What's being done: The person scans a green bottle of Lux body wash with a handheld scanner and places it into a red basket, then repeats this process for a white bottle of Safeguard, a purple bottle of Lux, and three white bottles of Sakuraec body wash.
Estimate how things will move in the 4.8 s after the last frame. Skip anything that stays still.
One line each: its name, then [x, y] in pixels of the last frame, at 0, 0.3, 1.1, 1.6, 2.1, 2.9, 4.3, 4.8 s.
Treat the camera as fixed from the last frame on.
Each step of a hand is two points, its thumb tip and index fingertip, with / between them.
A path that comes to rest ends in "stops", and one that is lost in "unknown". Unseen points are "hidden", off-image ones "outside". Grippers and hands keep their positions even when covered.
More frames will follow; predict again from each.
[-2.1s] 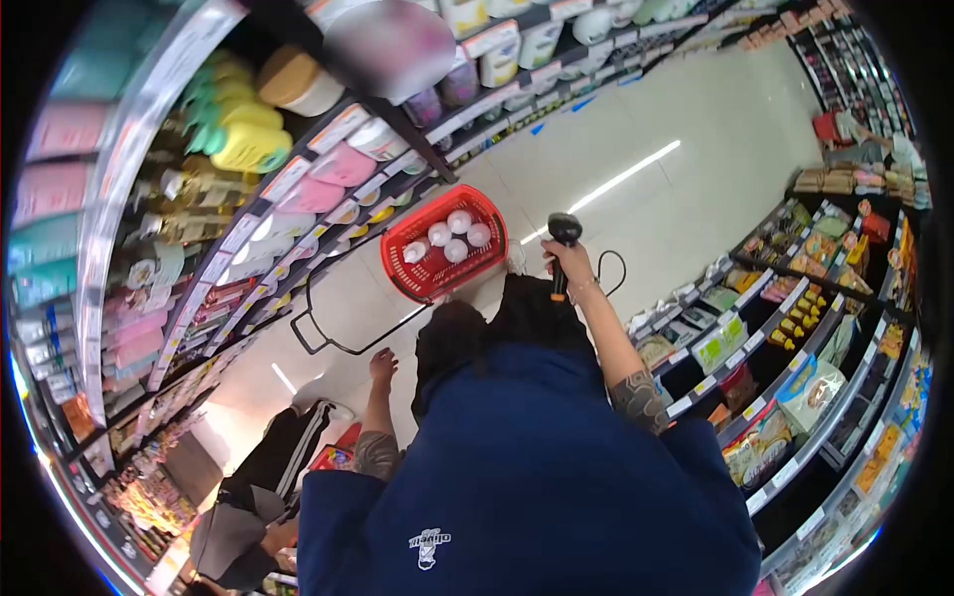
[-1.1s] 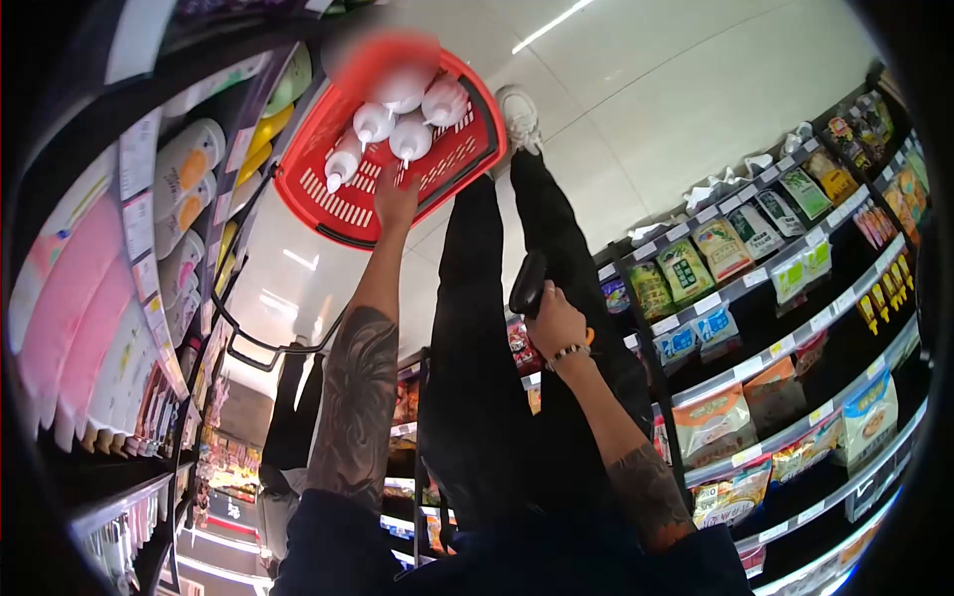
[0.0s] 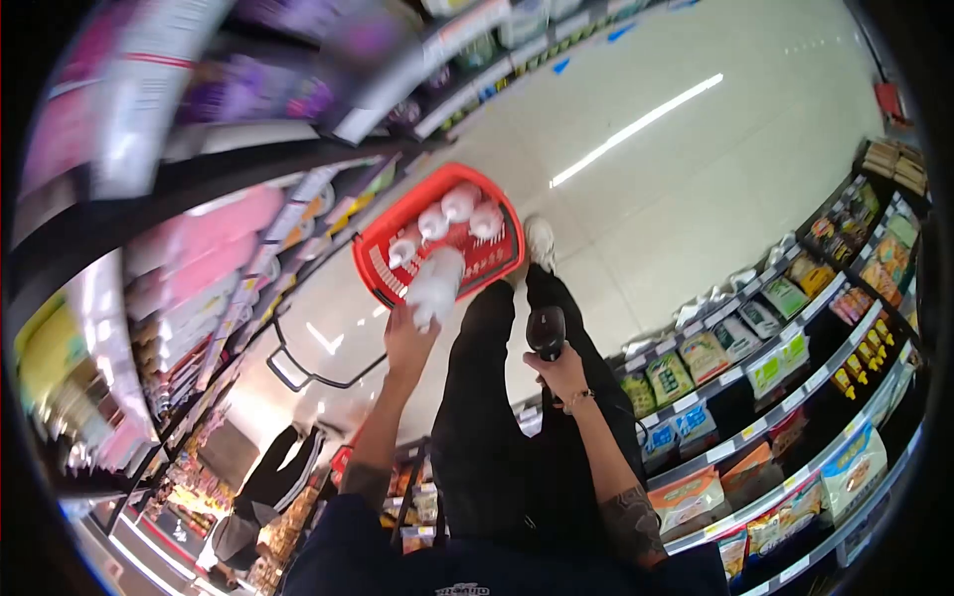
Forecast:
black handheld barcode scanner: [547, 337] [499, 391] hidden hidden hidden hidden outside outside
white Sakuraec pump bottle, green label: [435, 283] [324, 526] hidden hidden outside outside [215, 579] [215, 589]
left hand: [432, 318]/[417, 309] outside unknown
right hand: [530, 355]/[543, 348] [466, 410]/[474, 392] unknown

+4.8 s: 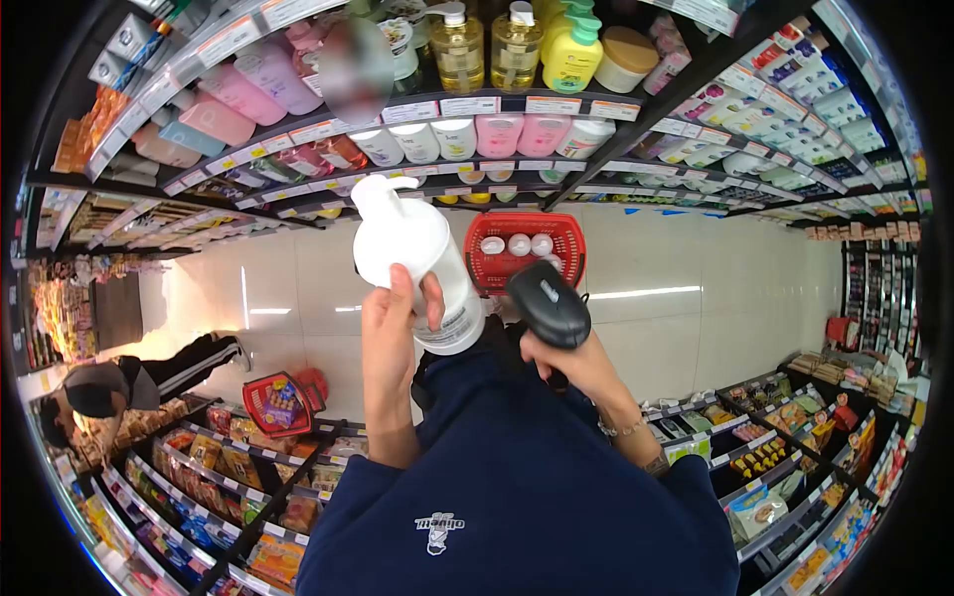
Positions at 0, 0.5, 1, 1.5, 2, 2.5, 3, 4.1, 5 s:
black handheld barcode scanner: [549, 307] [511, 263] [507, 262] [582, 251] [585, 270] [554, 331] stops
white Sakuraec pump bottle, green label: [419, 268] [494, 316] [490, 317] [541, 273] [546, 246] [544, 195] [533, 178] stops
left hand: [396, 263]/[436, 294] [500, 379]/[503, 318] [503, 373]/[467, 278] [526, 283]/[524, 242] [529, 243]/[517, 228] [535, 200]/[531, 196] [529, 187]/[521, 182] [527, 172]/[514, 164] [531, 192]/[529, 189]
right hand: [527, 341]/[529, 340] [522, 265]/[496, 282] [532, 277]/[493, 284] [596, 269]/[557, 259] [581, 263]/[571, 263] [547, 328]/[540, 333] [554, 327]/[547, 332] stops

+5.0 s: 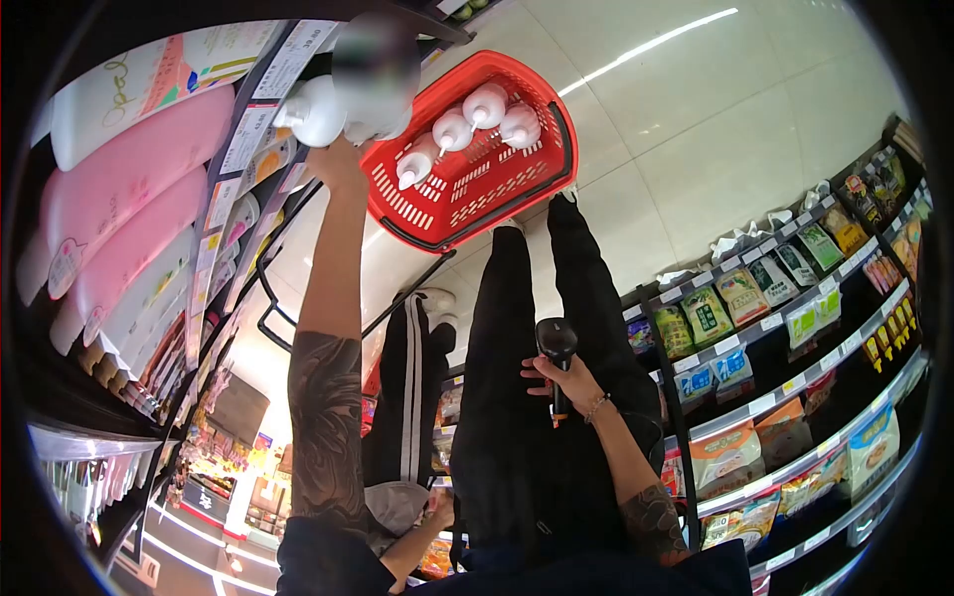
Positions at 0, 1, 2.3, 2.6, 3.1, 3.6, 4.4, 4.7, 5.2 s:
black handheld barcode scanner: [556, 349] [555, 345] [554, 346] [554, 347] [560, 344] [592, 318] [598, 320] [616, 332] hidden
white Sakuraec pump bottle, green label: [316, 110] [312, 105] [311, 85] [316, 78] [327, 68] [327, 68] [327, 68] [327, 68] hidden
white Sakuraec pump bottle, orange label: [520, 127] [520, 127] [520, 127] [520, 127] [520, 127] [520, 127] [520, 130] [518, 156] hidden
left hand: [339, 121]/[337, 114] [327, 103]/[306, 105] [307, 97]/[286, 97] [296, 92]/[289, 101] [309, 112]/[327, 103] [528, 139]/[518, 118] [525, 145]/[519, 132] [529, 183]/[515, 163] unknown
right hand: [540, 358]/[539, 358] [537, 359]/[538, 353] [537, 359]/[536, 355] [537, 359]/[535, 355] [542, 357]/[544, 349] [573, 333]/[568, 326] [580, 330]/[573, 326] [590, 346]/[584, 339] unknown

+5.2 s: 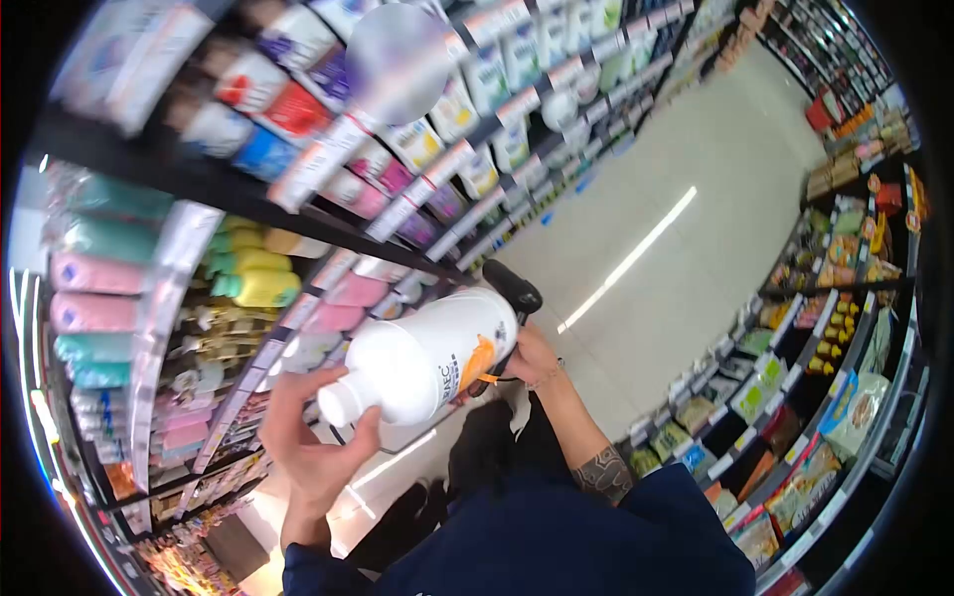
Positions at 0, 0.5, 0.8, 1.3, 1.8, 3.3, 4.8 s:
black handheld barcode scanner: [511, 292] [376, 468] [198, 577] [224, 524] [271, 532] [254, 550] [292, 557]
white Sakuraec pump bottle, orange label: [432, 355] [224, 445] [106, 483] [227, 496] [268, 522] [257, 509] [269, 509]
right hand: [496, 316]/[480, 299] [401, 544]/[336, 433] outside/[156, 506] [244, 568]/[234, 511] [279, 549]/[283, 534] [257, 574]/[259, 522] [302, 575]/[297, 564]

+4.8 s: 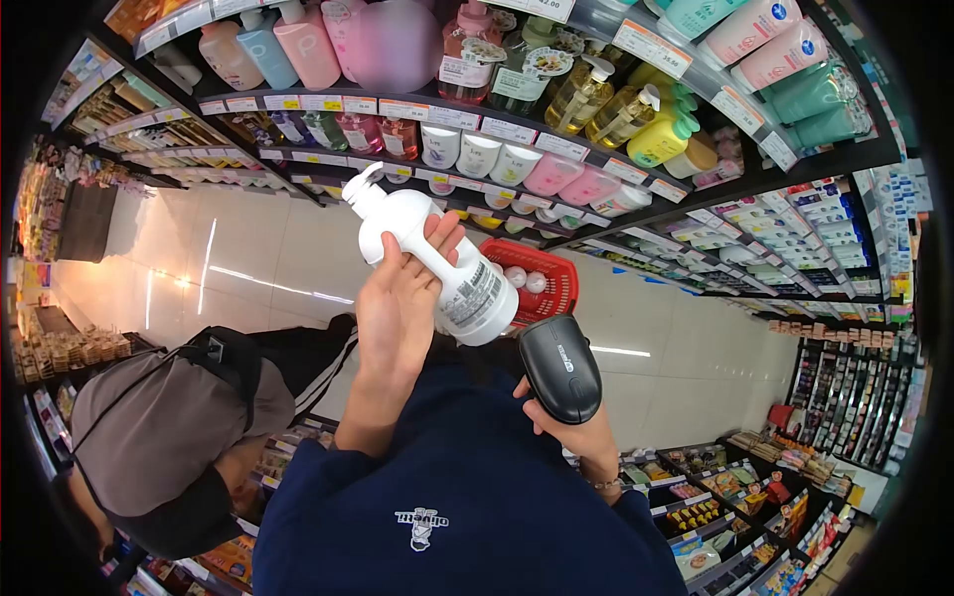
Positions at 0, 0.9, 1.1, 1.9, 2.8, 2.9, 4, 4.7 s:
black handheld barcode scanner: [559, 371] [542, 401] [561, 371] [510, 313] [564, 305] [577, 304] [526, 275] [493, 349]
white Sakuraec pump bottle, orange label: [438, 261] [463, 271] [458, 268] [424, 334] [450, 322] [470, 310] [465, 257] [481, 209]
left hand: [382, 234]/[436, 221] [407, 241]/[462, 246] [408, 242]/[473, 267] [348, 290]/[419, 278] [377, 282]/[406, 253] [417, 279]/[443, 245] [494, 260]/[471, 225] [492, 225]/[498, 201]
right hand: [525, 405]/[527, 384] [522, 436]/[527, 426] [534, 397]/[533, 390] [506, 319]/[490, 309] [560, 338]/[528, 301] [571, 333]/[547, 295] [518, 269]/[513, 266] [486, 346]/[478, 349]

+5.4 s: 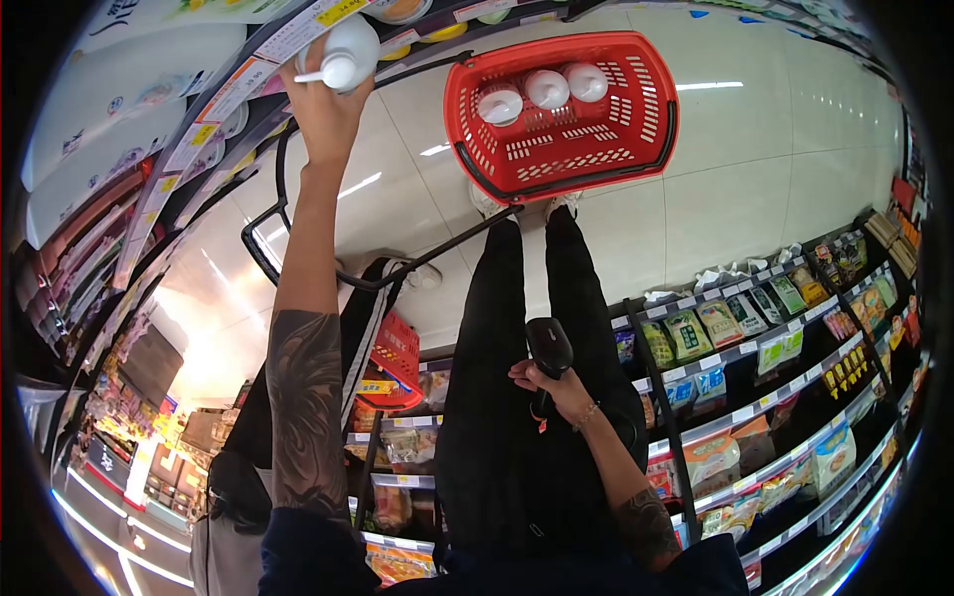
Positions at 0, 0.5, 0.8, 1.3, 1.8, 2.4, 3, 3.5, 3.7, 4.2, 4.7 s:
black handheld barcode scanner: [547, 353] [550, 351] [558, 351] [576, 347] [650, 316] [686, 296] [676, 297] [732, 308] [806, 326] hidden hidden
white Sakuraec pump bottle, orange label: [340, 54] [327, 40] [339, 39] [368, 10] [368, 10] [368, 10] [368, 10] hidden hidden hidden hidden
white Sakuraec pump bottle, pink label: [547, 89] [547, 89] [547, 89] [547, 89] [547, 89] [576, 82] [576, 81] [661, 117] [804, 219] hidden hidden
left hand: [373, 72]/[332, 36] [354, 44]/[302, 37] [334, 31]/[309, 19] [342, 56]/[279, 62] [598, 114]/[587, 87] [606, 96]/[597, 77] [608, 97]/[598, 79] [724, 155]/[724, 121] [890, 363]/[919, 329] unknown
right hand: [530, 369]/[522, 366] [533, 365]/[525, 365] [540, 363]/[532, 363] [562, 358]/[551, 356] [641, 324]/[621, 321] [684, 298]/[672, 291] [673, 296]/[663, 289] [735, 308]/[718, 298] [818, 331]/[796, 298] unknown

